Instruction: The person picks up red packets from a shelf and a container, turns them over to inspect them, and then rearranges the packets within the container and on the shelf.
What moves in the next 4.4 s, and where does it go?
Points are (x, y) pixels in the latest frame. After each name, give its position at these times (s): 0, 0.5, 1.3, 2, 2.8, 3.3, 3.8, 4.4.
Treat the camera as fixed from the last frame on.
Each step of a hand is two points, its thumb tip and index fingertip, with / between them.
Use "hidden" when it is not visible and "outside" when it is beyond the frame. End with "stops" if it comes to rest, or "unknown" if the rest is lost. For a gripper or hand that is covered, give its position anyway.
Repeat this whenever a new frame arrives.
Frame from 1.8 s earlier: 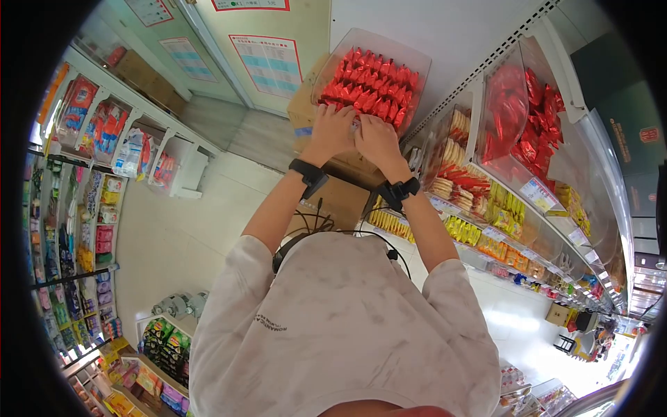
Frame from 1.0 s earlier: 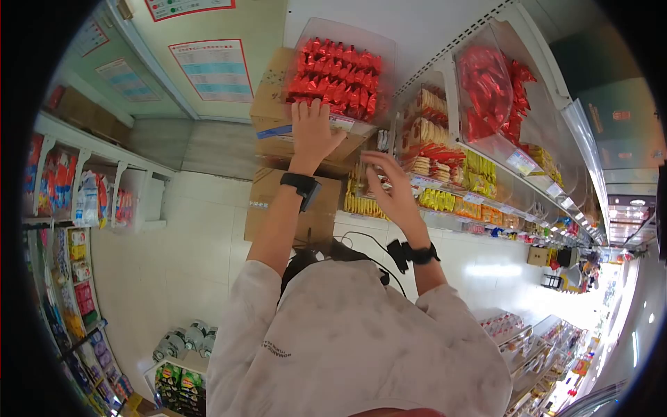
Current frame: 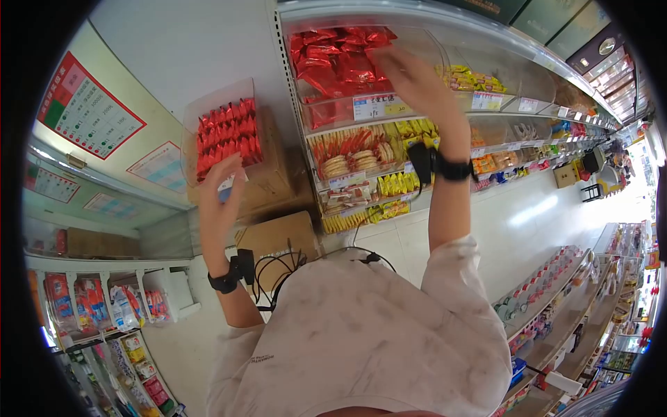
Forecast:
red foil snack packet: (356, 69) (356, 70) (264, 171) (229, 195) (221, 200) (227, 195) (214, 211) (220, 156)
red foil snack packet: hidden hidden hidden (378, 61) (374, 56) (330, 122) (232, 221) (222, 158)
left hand: (240, 173)/(238, 158) (265, 182)/(264, 166) (273, 178)/(267, 154) (222, 192)/(224, 176) (214, 197)/(219, 179) (209, 195)/(221, 176) (218, 220)/(210, 204) (218, 215)/(217, 205)
right hand: (382, 62)/(374, 53) (353, 77)/(346, 62) (341, 142)/(336, 94) (373, 63)/(378, 61) (371, 68)/(378, 45) (343, 148)/(356, 112) (234, 237)/(234, 204) (225, 164)/(222, 142)

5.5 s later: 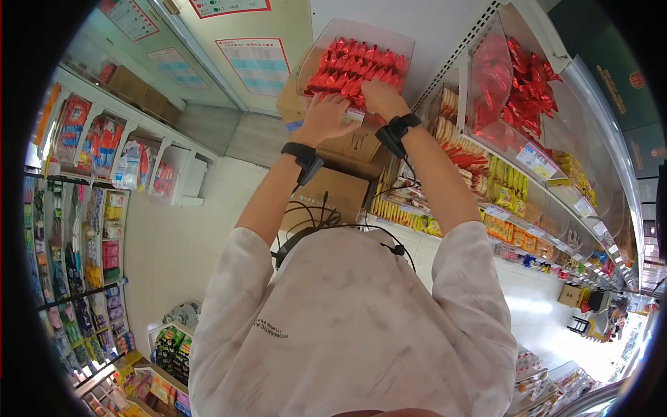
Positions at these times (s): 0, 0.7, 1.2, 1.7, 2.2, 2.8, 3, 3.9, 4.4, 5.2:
left hand: (356, 125)/(346, 101) (354, 127)/(346, 100) (353, 127)/(348, 99) (351, 126)/(352, 95) (352, 128)/(358, 98) (371, 132)/(371, 107) (367, 128)/(368, 112) (372, 126)/(380, 119) (364, 119)/(364, 103) (366, 131)/(374, 109)
right hand: (369, 99)/(369, 95) (376, 111)/(370, 97) (375, 107)/(372, 94) (379, 103)/(372, 98) (383, 97)/(380, 95) (385, 103)/(380, 98) (386, 108)/(382, 97) (386, 109)/(381, 101) (380, 104)/(377, 100) (385, 99)/(384, 95)

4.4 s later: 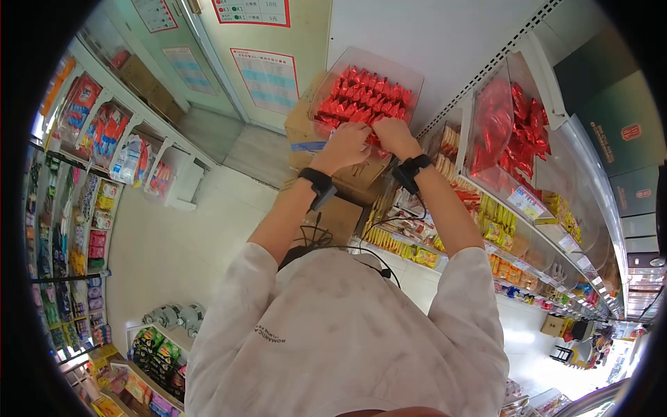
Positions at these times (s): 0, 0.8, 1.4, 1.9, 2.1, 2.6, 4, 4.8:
right hand: (385, 136)/(382, 132) (391, 133)/(390, 129) (399, 127)/(394, 126) (403, 110)/(401, 111) (401, 109)/(400, 110) (394, 127)/(399, 121) (399, 121)/(398, 119) (402, 127)/(404, 121)

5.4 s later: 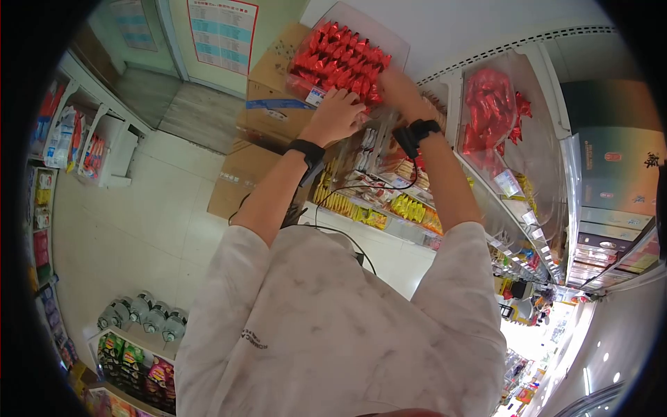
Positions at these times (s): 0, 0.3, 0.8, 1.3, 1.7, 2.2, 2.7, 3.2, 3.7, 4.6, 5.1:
left hand: (356, 122)/(361, 110) (355, 121)/(361, 110) (355, 122)/(363, 107) (359, 123)/(369, 107) (359, 125)/(367, 109) (365, 125)/(370, 110) (360, 94)/(360, 74) (330, 108)/(331, 88) (343, 122)/(346, 98) (339, 108)/(343, 82) (325, 110)/(330, 83)
right hand: (385, 88)/(383, 86) (382, 89)/(380, 84) (383, 85)/(379, 87) (380, 91)/(376, 87) (379, 79)/(379, 76) (362, 67)/(361, 80) (376, 71)/(372, 77) (333, 108)/(340, 103) (383, 155)/(384, 140) (346, 110)/(355, 98) (334, 114)/(348, 101)

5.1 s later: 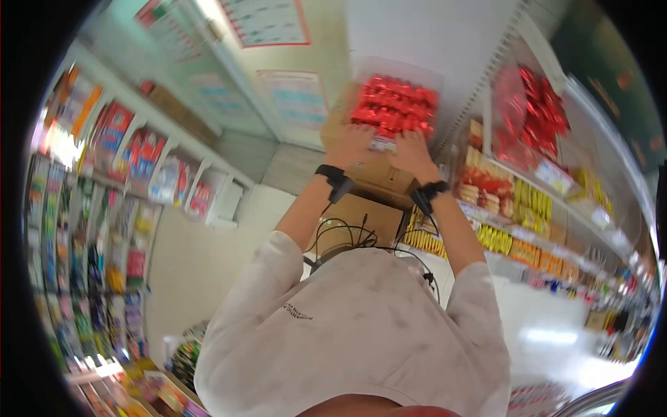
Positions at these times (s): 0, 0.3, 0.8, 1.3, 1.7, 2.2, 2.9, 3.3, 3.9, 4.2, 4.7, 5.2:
left hand: (378, 149)/(376, 126) (332, 155)/(327, 136) (274, 206)/(272, 194) (263, 213)/(260, 202) (261, 219)/(258, 209) (265, 213)/(262, 203) (274, 212)/(271, 202) (279, 213)/(276, 202) (279, 222)/(277, 213) (281, 223)/(280, 215) (328, 201)/(329, 193) (501, 185)/(508, 177)
right hand: (388, 152)/(398, 138) (393, 129)/(400, 122) (400, 108)/(399, 106) (400, 102)/(414, 101) (400, 105)/(412, 99) (402, 101)/(404, 96) (398, 101)/(401, 90) (403, 108)/(403, 103) (382, 110)/(391, 100) (366, 105)/(379, 88) (371, 176)/(364, 162) (523, 238)/(522, 229)

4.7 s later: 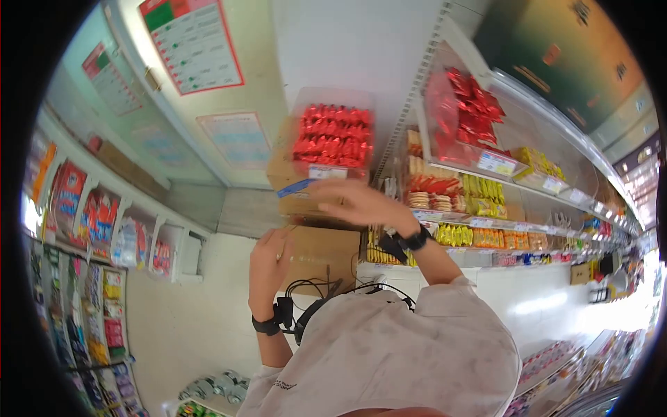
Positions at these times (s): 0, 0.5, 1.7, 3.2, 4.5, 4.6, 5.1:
red foil snack packet: hidden hidden (467, 100) (457, 198) (432, 198) (425, 191) (414, 180)
red foil snack packet: hidden hidden hidden (499, 132) (488, 182) (470, 181) (422, 189)
left hand: (290, 239)/(289, 231) (448, 186)/(453, 178) (467, 209)/(480, 182) (463, 189)/(462, 168) (426, 172)/(439, 170) (411, 166)/(428, 161) (418, 171)/(413, 154)
right hand: (324, 207)/(316, 195) (480, 227)/(478, 220) (468, 108)/(459, 86) (504, 139)/(503, 128) (507, 180)/(509, 166) (488, 186)/(492, 166) (419, 205)/(429, 191)

